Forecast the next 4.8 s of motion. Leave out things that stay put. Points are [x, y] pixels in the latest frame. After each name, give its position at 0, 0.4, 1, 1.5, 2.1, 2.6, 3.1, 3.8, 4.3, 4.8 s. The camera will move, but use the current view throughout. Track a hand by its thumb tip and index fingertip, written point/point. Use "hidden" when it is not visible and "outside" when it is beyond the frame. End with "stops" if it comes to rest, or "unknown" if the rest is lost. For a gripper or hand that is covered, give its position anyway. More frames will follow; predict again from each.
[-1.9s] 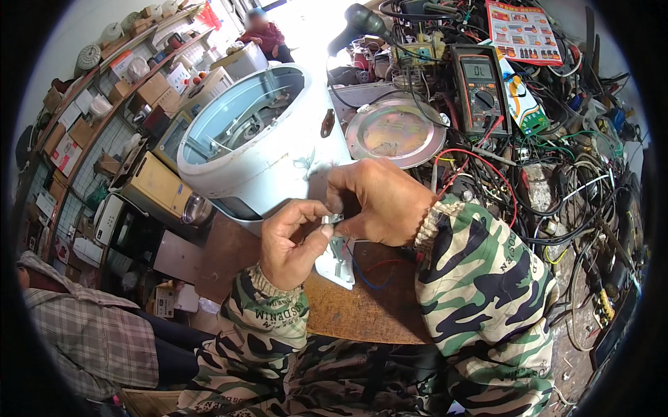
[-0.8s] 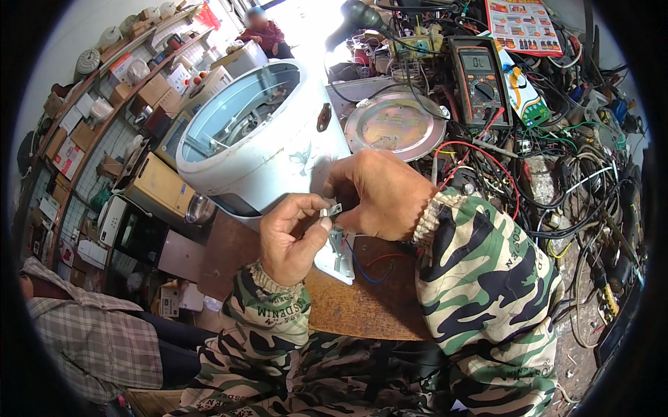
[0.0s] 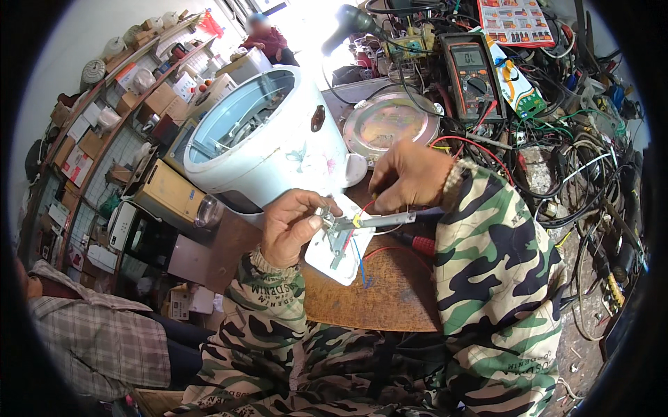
left hand: [316, 220]/[325, 205] [318, 218]/[329, 205] [322, 219]/[333, 206] [320, 221]/[332, 206] [321, 222]/[335, 206] [320, 224]/[330, 210] [328, 228]/[334, 213] stops
right hand: [381, 203]/[378, 193] [358, 225]/[355, 219] [347, 216]/[329, 203] [343, 212]/[337, 208] [344, 212]/[339, 207] [342, 221]/[338, 216] [344, 227]/[343, 221] [343, 225]/[342, 223] [344, 224]/[346, 224] [347, 224]/[348, 224]

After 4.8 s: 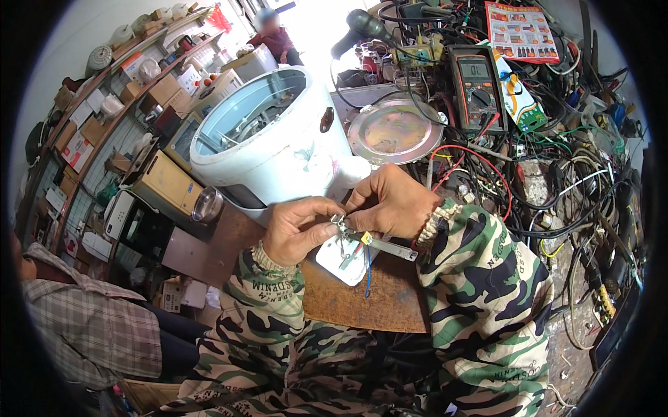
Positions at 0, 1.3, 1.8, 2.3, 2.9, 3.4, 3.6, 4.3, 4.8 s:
white switch panel with metal lever and wires: [349, 246] [346, 248] [340, 246] [343, 243] [347, 243] [354, 238] [357, 236] [359, 226] [371, 223]
left hand: [336, 228]/[341, 211] [332, 227]/[339, 213] [325, 220]/[334, 210] [331, 220]/[339, 207] [339, 222]/[342, 202] [343, 215]/[347, 199] [346, 213]/[348, 197] [352, 201]/[356, 184] [372, 201]/[378, 188]
right hand: [352, 223]/[352, 223] [355, 224]/[353, 226] [352, 220]/[349, 220] [353, 220]/[353, 222] [351, 223]/[354, 220] [362, 212]/[359, 205] [367, 212]/[362, 202] [373, 207]/[374, 200] [389, 205]/[391, 197]

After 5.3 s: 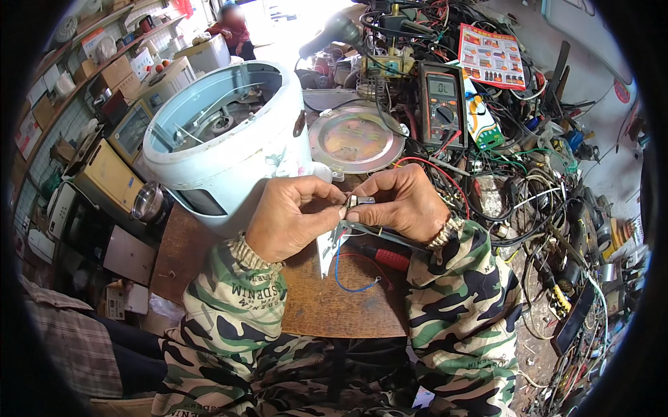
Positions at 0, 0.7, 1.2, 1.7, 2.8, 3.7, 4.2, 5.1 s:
left hand: [339, 214]/[343, 201] [332, 212]/[334, 199] [326, 214]/[330, 196] [338, 216]/[338, 200] [341, 213]/[345, 199] [337, 217]/[341, 201] [339, 216]/[339, 206] [340, 219]/[344, 206]

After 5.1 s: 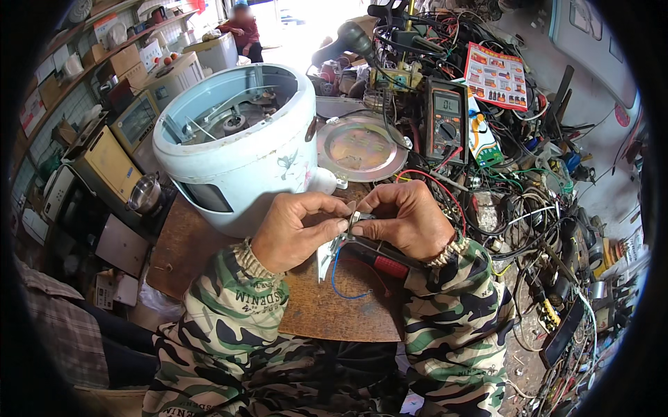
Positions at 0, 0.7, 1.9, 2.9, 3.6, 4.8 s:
white switch panel with metal lever and wires: [335, 246] [333, 248] [343, 247] [325, 252] [342, 242] [350, 232]
left hand: [342, 224]/[347, 212] [345, 228]/[349, 210] [352, 236]/[355, 224] [326, 240]/[341, 226] [341, 229]/[339, 215] [357, 238]/[353, 220]
right hand: [355, 229]/[356, 221] [354, 228]/[358, 217] [369, 233]/[365, 219] [346, 243]/[343, 230] [360, 229]/[356, 216] [379, 234]/[375, 218]

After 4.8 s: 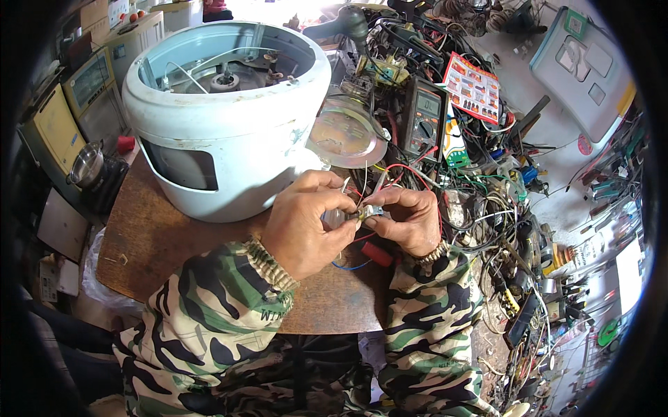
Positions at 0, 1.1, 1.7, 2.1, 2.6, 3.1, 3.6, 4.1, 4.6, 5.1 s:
left hand: [352, 225]/[350, 207] [353, 225]/[352, 203] [350, 219]/[350, 205] [353, 225]/[356, 210] [347, 217]/[350, 207] [348, 218]/[348, 208] [347, 217]/[349, 206] [338, 220]/[342, 205] [336, 212]/[335, 198] [328, 211]/[328, 194]
right hand: [370, 223]/[368, 206] [372, 223]/[373, 208] [371, 224]/[372, 209] [371, 223]/[371, 208] [368, 223]/[367, 208] [365, 222]/[363, 205] [363, 221]/[363, 206] [358, 220]/[358, 199] [361, 212]/[364, 199] [354, 211]/[357, 199]

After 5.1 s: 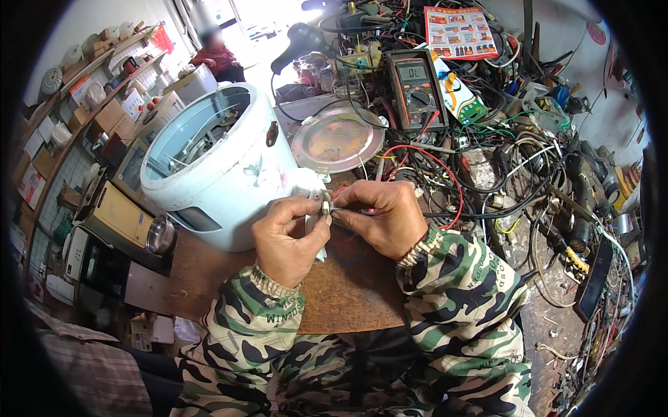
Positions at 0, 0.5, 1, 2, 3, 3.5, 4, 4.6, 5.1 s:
white switch panel with metal lever and wires: [322, 224] [319, 232] [323, 234] [318, 232] [314, 234] [313, 242] [313, 241] [306, 242] [313, 246]
left hand: [322, 220]/[317, 205] [319, 219]/[314, 205] [316, 217]/[313, 204] [311, 216]/[305, 202] [296, 213]/[298, 200] [301, 218]/[304, 205] [301, 218]/[305, 206] [295, 220]/[301, 208] [301, 224]/[305, 209]
right hand: [342, 213]/[340, 201] [344, 213]/[334, 199] [338, 209]/[336, 203] [332, 208]/[326, 198] [338, 204]/[334, 198] [320, 214]/[319, 213] [318, 215]/[321, 217] [317, 216]/[321, 218] [322, 219]/[326, 219]

